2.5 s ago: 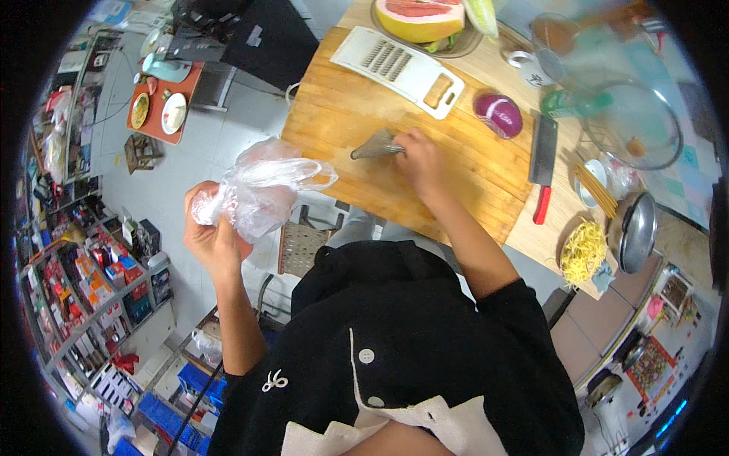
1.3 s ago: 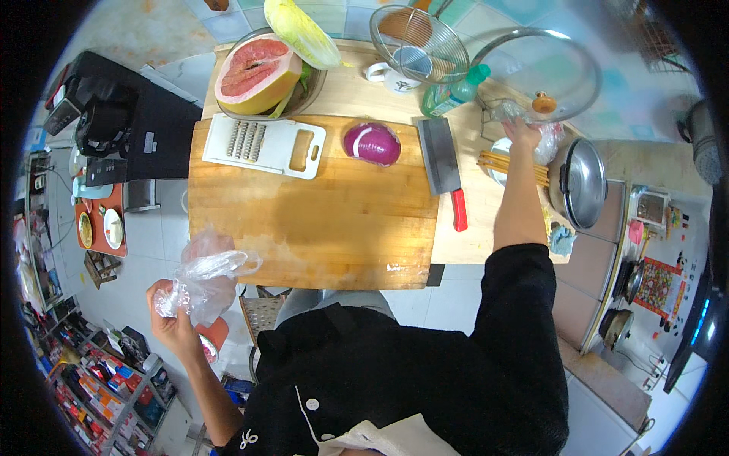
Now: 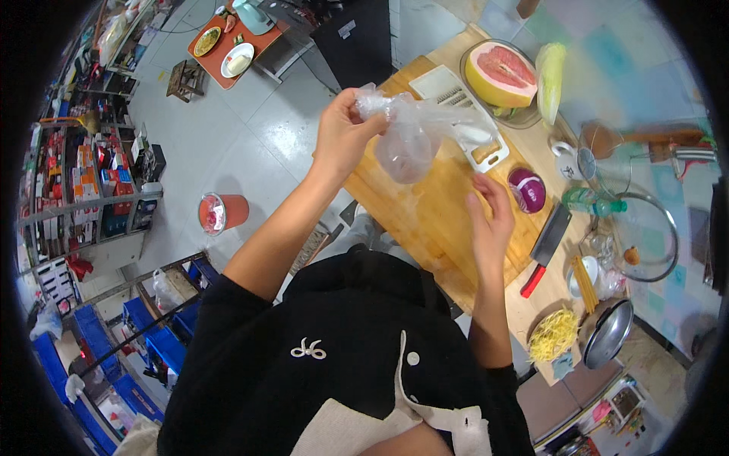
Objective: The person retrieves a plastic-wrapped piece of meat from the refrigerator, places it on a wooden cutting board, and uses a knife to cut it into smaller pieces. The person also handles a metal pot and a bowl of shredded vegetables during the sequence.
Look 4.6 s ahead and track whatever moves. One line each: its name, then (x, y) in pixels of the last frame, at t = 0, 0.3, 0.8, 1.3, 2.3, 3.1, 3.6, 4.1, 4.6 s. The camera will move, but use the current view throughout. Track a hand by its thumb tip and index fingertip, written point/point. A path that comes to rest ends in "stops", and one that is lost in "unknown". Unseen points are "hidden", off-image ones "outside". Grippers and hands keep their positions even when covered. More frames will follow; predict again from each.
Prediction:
clear plastic bag: (408, 135) (415, 147) (423, 173) (445, 169) (426, 156) (447, 202) (435, 199) (411, 197) (423, 187)
chunk of raw pork belly: (406, 154) (409, 161) (411, 179) (404, 178) (411, 171) stops
left hand: (389, 113)/(385, 102) (407, 147)/(407, 136) (402, 167)/(419, 151) (398, 136)/(412, 154) (405, 148)/(405, 133) (401, 212)/(397, 207) (416, 193)/(418, 177) (346, 172)/(344, 147) (421, 126)/(414, 133)
right hand: (470, 197)/(479, 178) (415, 167)/(430, 146) (432, 195)/(439, 191) (428, 180)/(443, 164) (459, 153)/(468, 144) (502, 210)/(504, 206) (437, 218)/(444, 205) (482, 252)/(499, 241) (420, 253)/(425, 238)

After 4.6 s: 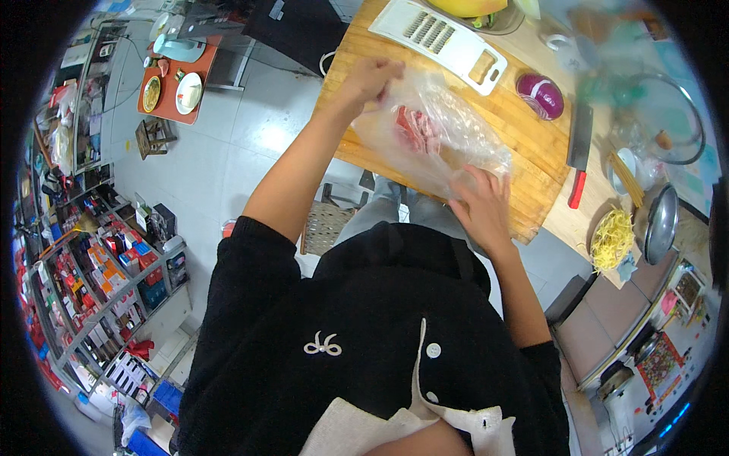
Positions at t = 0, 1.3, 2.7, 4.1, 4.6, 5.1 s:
clear plastic bag: (433, 131) (439, 156) (481, 196) (489, 184) (465, 203) (438, 155)
chunk of raw pork belly: (417, 130) (417, 130) (495, 149) (473, 136) (460, 181) (441, 101)
left hand: (401, 68)/(398, 79) (391, 178)/(395, 169) (461, 189)/(465, 101) (435, 128)/(471, 115) (395, 165)/(465, 132) (383, 94)/(442, 96)
right hand: (457, 202)/(455, 184) (529, 215)/(532, 203) (501, 159)/(489, 141) (518, 136)/(512, 107) (488, 125)/(473, 97) (482, 130)/(485, 111)

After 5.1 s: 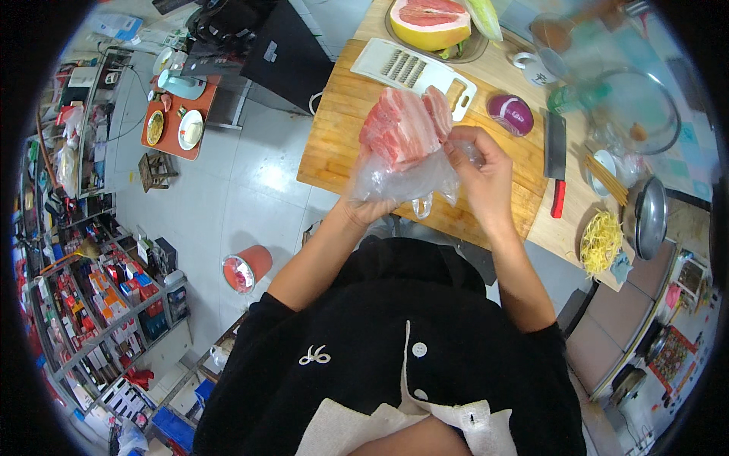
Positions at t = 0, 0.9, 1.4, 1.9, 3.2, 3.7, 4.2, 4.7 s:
clear plastic bag: (410, 177) (472, 203) (474, 193) (466, 187) (471, 189) (466, 190) (471, 199) (456, 192)
chunk of raw pork belly: (404, 128) (488, 196) (491, 181) (484, 179) (493, 179) (490, 181) (498, 184) (483, 177)
wooden-handled cleaver: hidden hidden hidden hidden outside hidden (628, 91) (540, 238)
left hand: (361, 128)/(411, 125) (472, 179)/(481, 206) (481, 190)/(485, 167) (463, 210)/(477, 164) (465, 209)/(474, 152) (453, 198)/(455, 147) (479, 210)/(487, 159) (460, 195)/(456, 137)
right hand: (447, 151)/(448, 133) (481, 208)/(488, 210) (469, 193)/(482, 193) (463, 214)/(461, 205) outside outside (635, 113)/(631, 114) (533, 278)/(534, 285)

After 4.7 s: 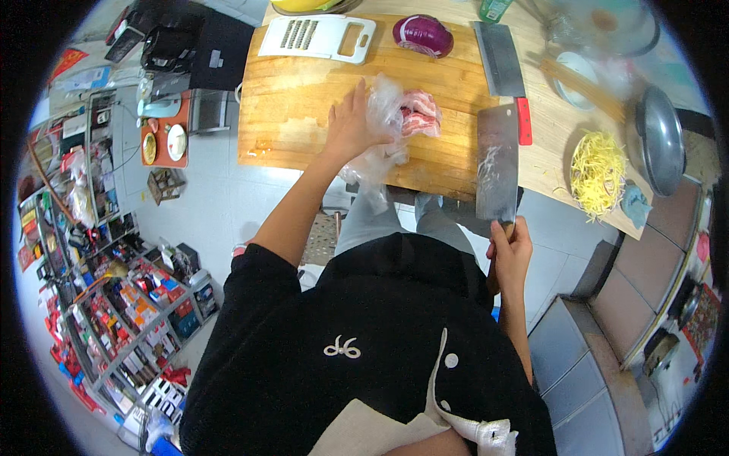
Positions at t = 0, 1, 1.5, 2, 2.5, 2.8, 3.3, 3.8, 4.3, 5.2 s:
clear plastic bag: (380, 137) (415, 187) (448, 194) (448, 189) (454, 189) (454, 191) (452, 190) (455, 188) (459, 199) (438, 196)
chunk of raw pork belly: (415, 114) (441, 132) (441, 136) (443, 132) (452, 134) (453, 137) (456, 137) (456, 136) (455, 140) (468, 141)
wooden-handled cleaver: (497, 171) (470, 144) (466, 127) (473, 124) (483, 136) (475, 141) (475, 136) (479, 136) (482, 139) (464, 118)
left hand: (389, 139)/(363, 79) (444, 154)/(423, 110) (456, 149)/(411, 119) (428, 124)/(420, 118) (431, 116)/(425, 123) (441, 124)/(433, 124) (441, 127)/(435, 126) (446, 127)/(430, 124) (464, 156)/(433, 125) (471, 160)/(443, 124)
right hand: (494, 223)/(500, 232) (477, 196)/(484, 197) (492, 176)/(499, 173) (506, 152)/(500, 169) (528, 179)/(518, 175) (523, 185)/(519, 177) (527, 179)/(524, 177) (528, 171)/(523, 173) (533, 177)/(525, 180) (510, 141)/(525, 175)

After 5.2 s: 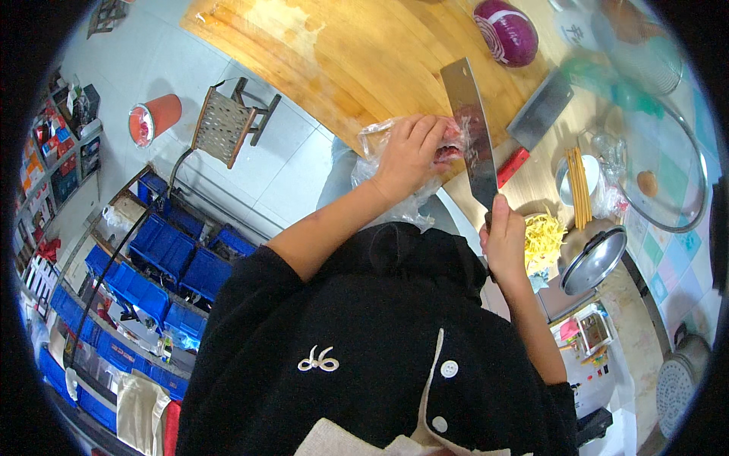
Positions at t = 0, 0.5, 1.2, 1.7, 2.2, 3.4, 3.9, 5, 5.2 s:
clear plastic bag: (387, 182) (396, 185) (395, 173) (398, 178) (399, 179) (392, 180) (400, 168) (414, 161) (426, 160)
chunk of raw pork belly: (448, 141) (441, 136) (434, 137) (435, 135) (431, 135) (410, 112) (407, 109) (411, 109) (430, 108)
wooden-handled cleaver: (472, 135) (476, 163) (451, 102) (462, 151) (442, 103) (465, 126) (461, 147) (465, 149) (471, 151)
left hand: (442, 168)/(447, 123) (445, 161)/(445, 119) (438, 163)/(439, 120) (438, 161)/(441, 117) (433, 160)/(440, 123) (400, 129)/(385, 83) (362, 168)/(358, 156) (412, 141)/(390, 83) (424, 138)/(422, 88)
right hand: (498, 195)/(485, 227) (499, 212)/(486, 245) (476, 158)/(470, 181) (481, 205)/(472, 220) (462, 163)/(459, 179) (494, 179)/(475, 202) (485, 195)/(467, 218) (486, 198)/(458, 208) (486, 200)/(460, 210)

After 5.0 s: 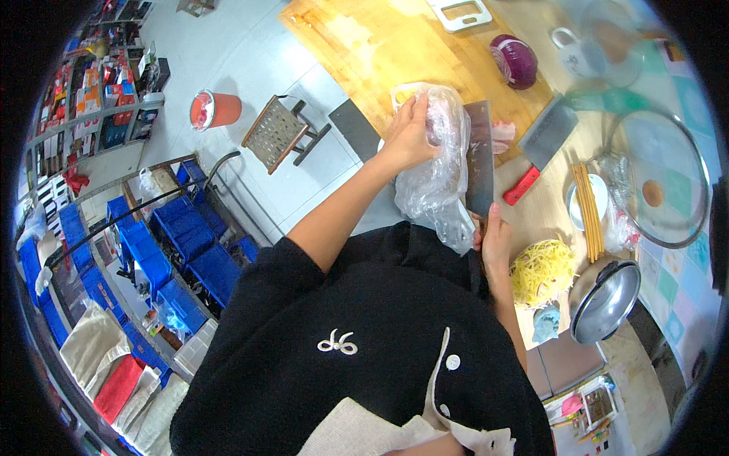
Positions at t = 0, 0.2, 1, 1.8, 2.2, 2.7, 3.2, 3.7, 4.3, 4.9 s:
clear plastic bag: (435, 165) (446, 166) (286, 113) (363, 145) (370, 128) (474, 124) (622, 126) (648, 183) (476, 92) (537, 23)
chunk of raw pork belly: (439, 123) (454, 124) (338, 105) (421, 139) (420, 140) (432, 119) (508, 93) (525, 206) (512, 131) (512, 4)
wooden-handled cleaver: (481, 160) (485, 159) (429, 106) (409, 85) stops
left hand: (436, 148)/(423, 95) (447, 147)/(448, 102) (306, 97)/(332, 81) (369, 121)/(395, 113) (399, 109)/(425, 104) (420, 108)/(444, 110) (434, 111)/(444, 109) (590, 226)/(591, 193) (485, 60)/(487, 63) (534, 83)/(542, 36)
right hand: (497, 203)/(472, 219) (497, 205)/(473, 219) (443, 163)/(463, 152) (491, 106)/(486, 95) (352, 196)/(383, 113) (605, 112)/(610, 108) unknown

